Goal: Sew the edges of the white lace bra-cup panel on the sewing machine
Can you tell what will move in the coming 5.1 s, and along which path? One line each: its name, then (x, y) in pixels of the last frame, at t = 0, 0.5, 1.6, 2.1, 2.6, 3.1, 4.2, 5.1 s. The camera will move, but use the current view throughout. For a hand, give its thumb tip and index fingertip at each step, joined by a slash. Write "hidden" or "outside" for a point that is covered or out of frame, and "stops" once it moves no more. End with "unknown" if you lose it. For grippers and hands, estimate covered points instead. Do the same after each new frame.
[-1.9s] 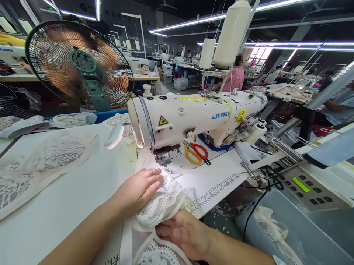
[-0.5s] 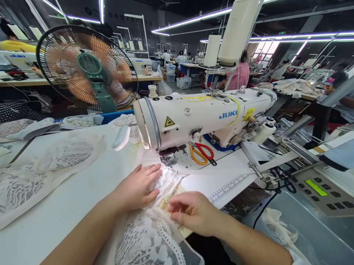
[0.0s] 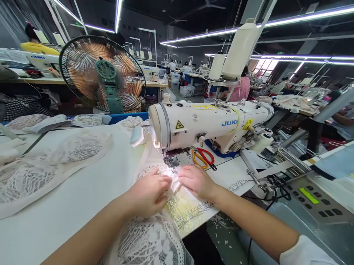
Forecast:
white lace bra panel: (150, 213) (151, 209) (150, 201) (148, 193) (146, 188) (143, 191) (151, 190) (154, 189)
left hand: (162, 197)/(165, 200) (161, 188)/(163, 195) (157, 183)/(169, 179) (154, 172)/(165, 171) (148, 168)/(159, 165) (156, 174)/(154, 178) (155, 173)/(151, 176) (155, 176)/(160, 172)
right hand: (180, 183)/(176, 183) (177, 183)/(173, 182) (172, 177)/(172, 180) (177, 177)/(168, 171) (179, 177)/(169, 172) (182, 179)/(176, 171) (172, 191)/(165, 187) (176, 183)/(168, 182)

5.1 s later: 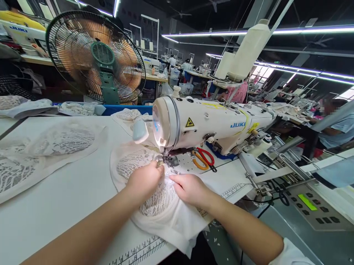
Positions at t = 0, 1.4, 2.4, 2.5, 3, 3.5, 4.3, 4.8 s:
white lace bra panel: (152, 190) (154, 184) (150, 172) (150, 171) (152, 165) (154, 164) (151, 159) (151, 158)
left hand: (153, 176)/(158, 172) (152, 202)/(152, 169) (138, 178)/(141, 153) (138, 176)/(140, 152) (141, 161)/(140, 148) (174, 204)/(164, 173) (170, 205)/(166, 170) (162, 196)/(171, 189)
right hand: (177, 185)/(168, 183) (183, 193)/(173, 186) (185, 190)/(169, 170) (186, 191)/(169, 170) (186, 189)/(178, 185) (191, 208)/(188, 204) (190, 211)/(183, 204) (190, 209)/(183, 203)

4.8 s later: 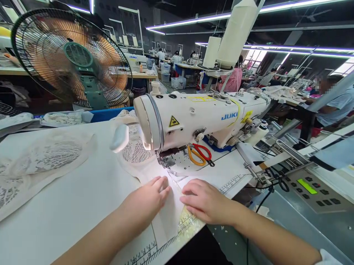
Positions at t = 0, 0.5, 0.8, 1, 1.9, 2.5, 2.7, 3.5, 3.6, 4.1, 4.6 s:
white lace bra panel: (144, 162) (143, 158) (142, 155) (141, 152) (138, 145) (138, 144) (138, 144) (140, 154) stops
white lace bra panel: (32, 171) (32, 171) (32, 171) (32, 171) (32, 171) (32, 171) (32, 171) (32, 171) (32, 171) outside outside
left hand: (159, 200)/(168, 191) (161, 204)/(169, 196) (155, 194)/(167, 191) (156, 191)/(167, 187) (155, 178)/(159, 175) (154, 178)/(158, 171) (152, 175)/(156, 168) (133, 182)/(133, 174) (113, 201)/(115, 188) outside outside
right hand: (188, 209)/(182, 204) (180, 198)/(179, 196) (176, 192)/(173, 186) (175, 189)/(171, 183) (172, 188)/(166, 174) (171, 191)/(168, 180) (173, 195)/(168, 184) (178, 197)/(177, 201) (178, 198)/(178, 205) (178, 198)/(176, 203) (178, 241)/(166, 219)

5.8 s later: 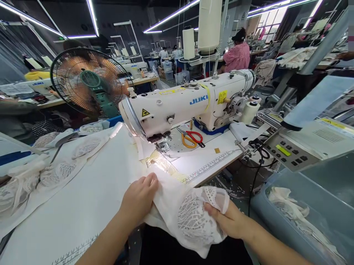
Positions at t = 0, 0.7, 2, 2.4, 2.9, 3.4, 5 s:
white lace bra panel: (180, 210) (177, 201) (189, 183) (184, 190) (186, 186) (187, 175) hidden
left hand: (144, 190)/(155, 187) (145, 173)/(154, 165) (150, 170)/(154, 159) (149, 170)/(157, 157) (147, 169)/(158, 158) (154, 163)/(156, 154) unknown
right hand: (205, 204)/(190, 201) (208, 187)/(197, 184) (219, 166)/(217, 156) (219, 182)/(212, 182) (220, 173)/(211, 169) (221, 161)/(219, 151) (183, 238)/(184, 234)

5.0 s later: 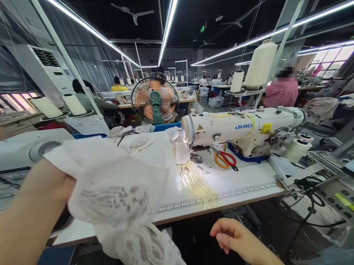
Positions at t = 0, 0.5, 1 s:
right hand: (214, 238)/(212, 239) (242, 218)/(240, 218) (244, 200)/(240, 205)

